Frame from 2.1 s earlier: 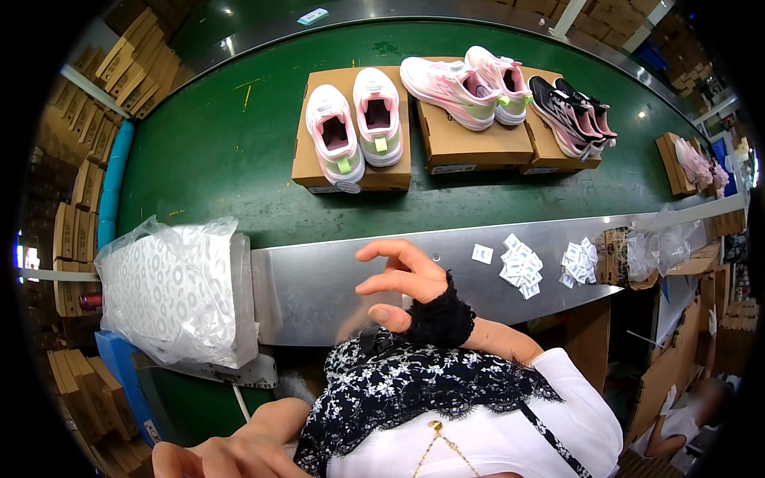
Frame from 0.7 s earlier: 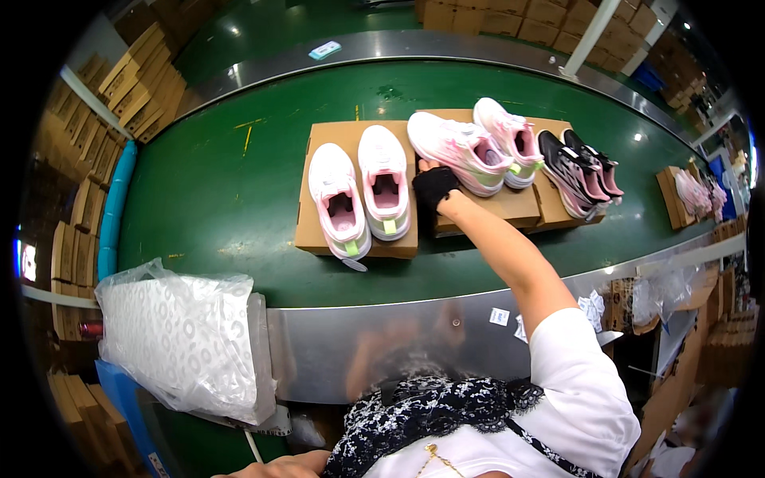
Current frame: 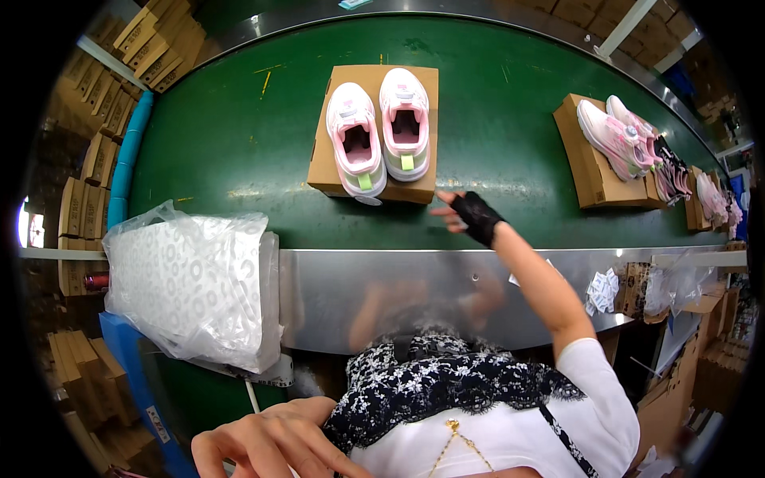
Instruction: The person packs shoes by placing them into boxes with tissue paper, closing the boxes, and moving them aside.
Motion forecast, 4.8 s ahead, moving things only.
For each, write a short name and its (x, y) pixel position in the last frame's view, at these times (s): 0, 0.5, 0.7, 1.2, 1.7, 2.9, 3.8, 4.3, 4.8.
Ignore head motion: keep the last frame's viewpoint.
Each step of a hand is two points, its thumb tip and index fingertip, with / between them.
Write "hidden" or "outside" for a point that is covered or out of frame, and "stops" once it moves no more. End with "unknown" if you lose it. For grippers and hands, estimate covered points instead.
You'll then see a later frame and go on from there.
brown 361 kids shoebox: (374, 135) (438, 162) (473, 175) (480, 199) (480, 199) (480, 199) (480, 199) (480, 199) (435, 187)
pink and white sneaker with tag: (355, 139) (355, 139) (355, 139) (463, 182) (444, 174) (424, 184) (425, 177) (421, 334) (431, 330)
pink and white sneaker: (404, 123) (404, 123) (404, 123) (404, 123) (404, 123) (491, 160) (481, 148) (408, 280) (427, 280)
right hand: (440, 191)/(438, 198) (514, 191)/(511, 199) (541, 232)/(547, 221) (483, 157)/(485, 152) (455, 118)/(459, 117) (502, 117)/(501, 119) (462, 194)/(462, 163) (446, 311)/(438, 304) (424, 237)/(403, 206)

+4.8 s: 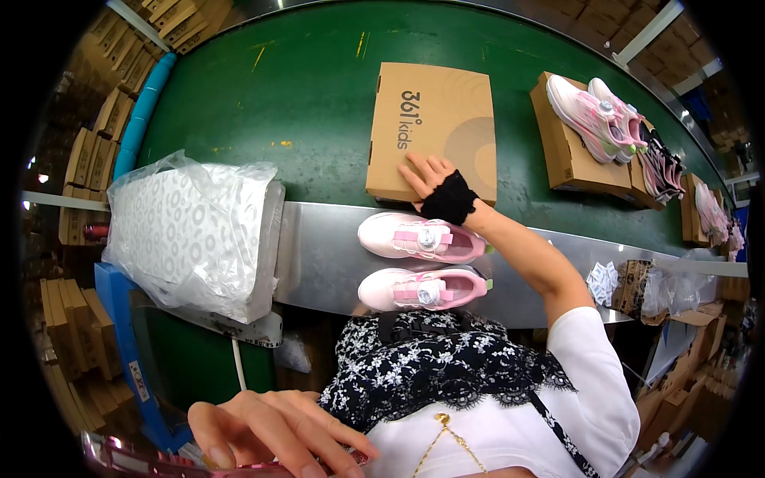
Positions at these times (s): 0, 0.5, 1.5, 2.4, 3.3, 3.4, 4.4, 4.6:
brown 361 kids shoebox: (433, 134) (464, 133) stops
brown 361 kids shoebox: (580, 141) (580, 141) (580, 141) (627, 149) (626, 177) stops
red smartphone: (167, 460) (172, 423) hidden hidden (292, 257) (294, 255) (314, 270) (314, 270)
left hand: outside/(222, 462) (226, 467)/(228, 396) (184, 462)/(208, 426) (229, 346)/(301, 262) (256, 265)/(307, 239) (263, 257)/(311, 237) (348, 316)/(332, 299) (351, 311)/(333, 294)
right hand: (421, 198)/(403, 164) (560, 174)/(553, 167) (458, 236)/(458, 220) (575, 121)/(582, 115) (539, 232)/(537, 224) (533, 241)/(530, 228) (514, 252)/(514, 249) (513, 252)/(515, 248)

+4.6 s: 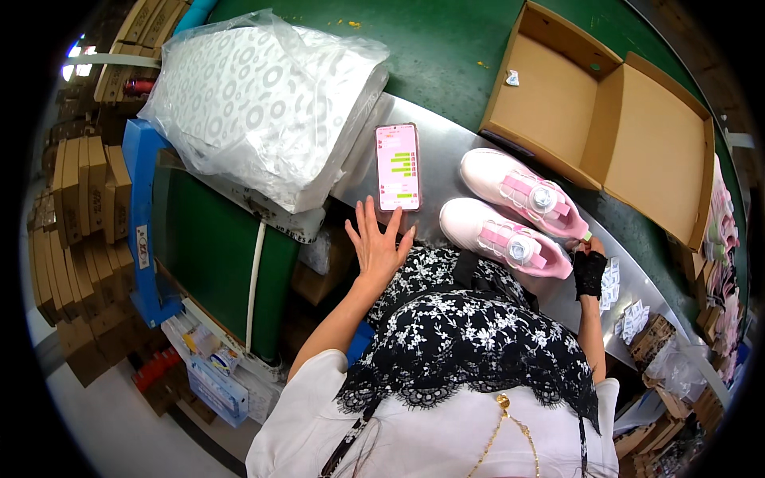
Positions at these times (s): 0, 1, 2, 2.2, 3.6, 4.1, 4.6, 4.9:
pink and white sneaker with tag: (504, 239) (504, 239) (504, 239) (504, 239) (515, 63) hidden hidden hidden
pink and white sneaker: (524, 194) (524, 194) (524, 194) (524, 194) (524, 194) (524, 194) (524, 204) (538, 127)
patterned white tissue paper sheet: hidden (258, 86) outside (603, 76) (615, 93) (607, 98) (605, 84) (605, 84)
left hand: (410, 233)/(398, 208) (289, 116)/(270, 118) (659, 84)/(647, 52) (582, 89)/(580, 36) outside (542, 124)/(549, 88) (497, 208)/(512, 160) (516, 163)/(514, 121)
right hand: (581, 245)/(584, 243) (555, 167)/(554, 146) (653, 132)/(671, 123) (716, 216)/(726, 230) (522, 89)/(530, 87) (607, 184)/(622, 172) (564, 218)/(559, 208) (595, 186)/(580, 158)

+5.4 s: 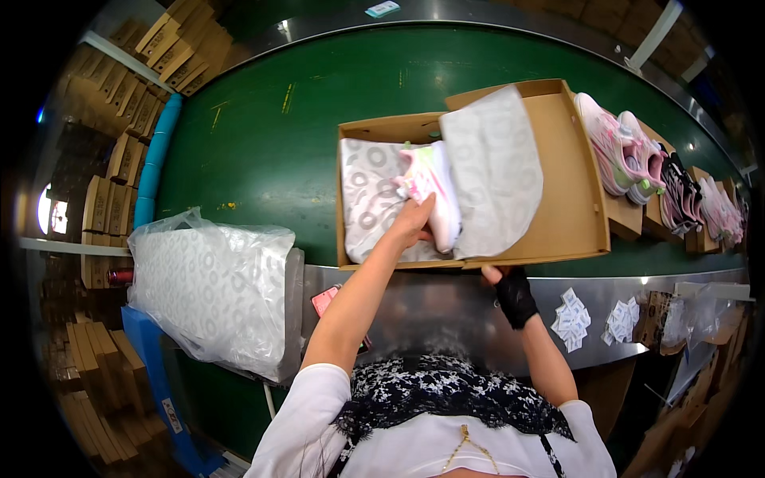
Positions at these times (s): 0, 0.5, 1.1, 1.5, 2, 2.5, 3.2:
brown 361 kids shoebox: (466, 182) (412, 184) (432, 236) (476, 293) (441, 263) (348, 255) (274, 270)
brown 361 kids shoebox: (622, 203) (622, 203) (622, 203) (622, 203) (587, 226) (584, 181) (580, 196)
left hand: (432, 193)/(433, 200) (365, 217)/(369, 223) (381, 274)/(395, 267) (416, 336)/(416, 305) (356, 303)/(381, 290) (253, 323)/(288, 301) (196, 360)/(224, 333)
right hand: (481, 270)/(489, 253) (478, 243)/(466, 220) (497, 305)/(492, 270) (407, 204)/(428, 198) (541, 170)/(537, 167) (582, 185)/(573, 197) (574, 222)/(569, 230)

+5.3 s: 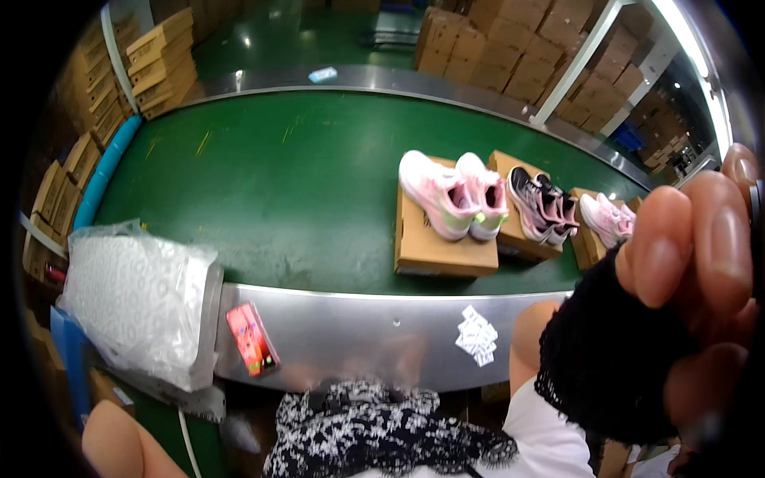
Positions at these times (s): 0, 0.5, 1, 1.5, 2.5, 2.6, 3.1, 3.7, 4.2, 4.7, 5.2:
brown 361 kids shoebox: (445, 225) (445, 225) (445, 225) (445, 225) (412, 201) (391, 186) (404, 223) (391, 231) stops
pink and white sneaker with tag: (438, 195) (438, 195) (438, 195) (393, 216) (350, 357) stops
pink and white sneaker: (482, 195) (482, 195) (459, 184) (431, 202) (361, 320) stops
patterned white tissue paper sheet: hidden hidden hidden hidden hidden hidden hidden hidden (134, 302) (127, 286) (339, 234)
small white desiccant packet: hidden hidden hidden hidden hidden hidden hidden hidden (380, 259) (314, 266) (314, 266)
right hand: (591, 344)/(620, 264) (549, 280)/(574, 241) (439, 224)/(449, 201) (404, 235)/(416, 201) (382, 263)/(394, 228) (387, 251)/(411, 220) (459, 271)/(456, 270) (457, 322)/(462, 315) (397, 266)/(401, 249) (339, 310)/(337, 284) (476, 228)/(486, 229)

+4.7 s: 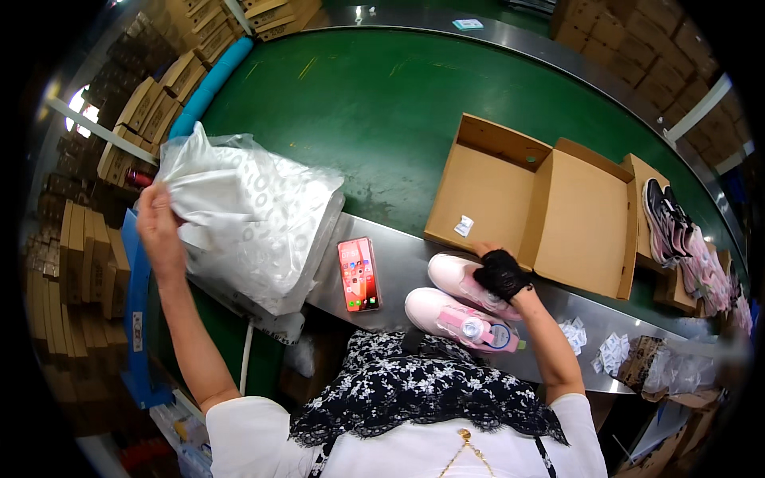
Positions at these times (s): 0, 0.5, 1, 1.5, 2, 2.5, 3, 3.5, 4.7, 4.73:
pink and white sneaker with tag: (461, 320) (461, 320) (461, 320) (461, 320) (461, 320) (424, 269) (449, 181) hidden hidden hidden
pink and white sneaker: (470, 281) (470, 281) (470, 281) (470, 281) (470, 281) (470, 281) (470, 281) (470, 281) (462, 192) (459, 183)
patterned white tissue paper sheet: (233, 203) (511, 196) (554, 236) (561, 200) (526, 220) (496, 203) (549, 174) (528, 188) (537, 196) (537, 196)
left hand: (168, 191)/(177, 193) (525, 200)/(521, 165) (374, 217)/(356, 207) (367, 157)/(345, 150) (365, 172)/(368, 181) (340, 149)/(336, 151) (423, 123)/(425, 122) (486, 216)/(481, 177) (451, 191)/(447, 185) (448, 171)/(449, 173)
right hand: (466, 271)/(470, 244) (620, 236)/(626, 240) (663, 315)/(661, 317) (643, 319)/(649, 316) (574, 340)/(587, 335) (488, 305)/(488, 295) (450, 198)/(460, 196) (539, 276)/(551, 262) (519, 281)/(526, 255) (507, 292)/(513, 267)

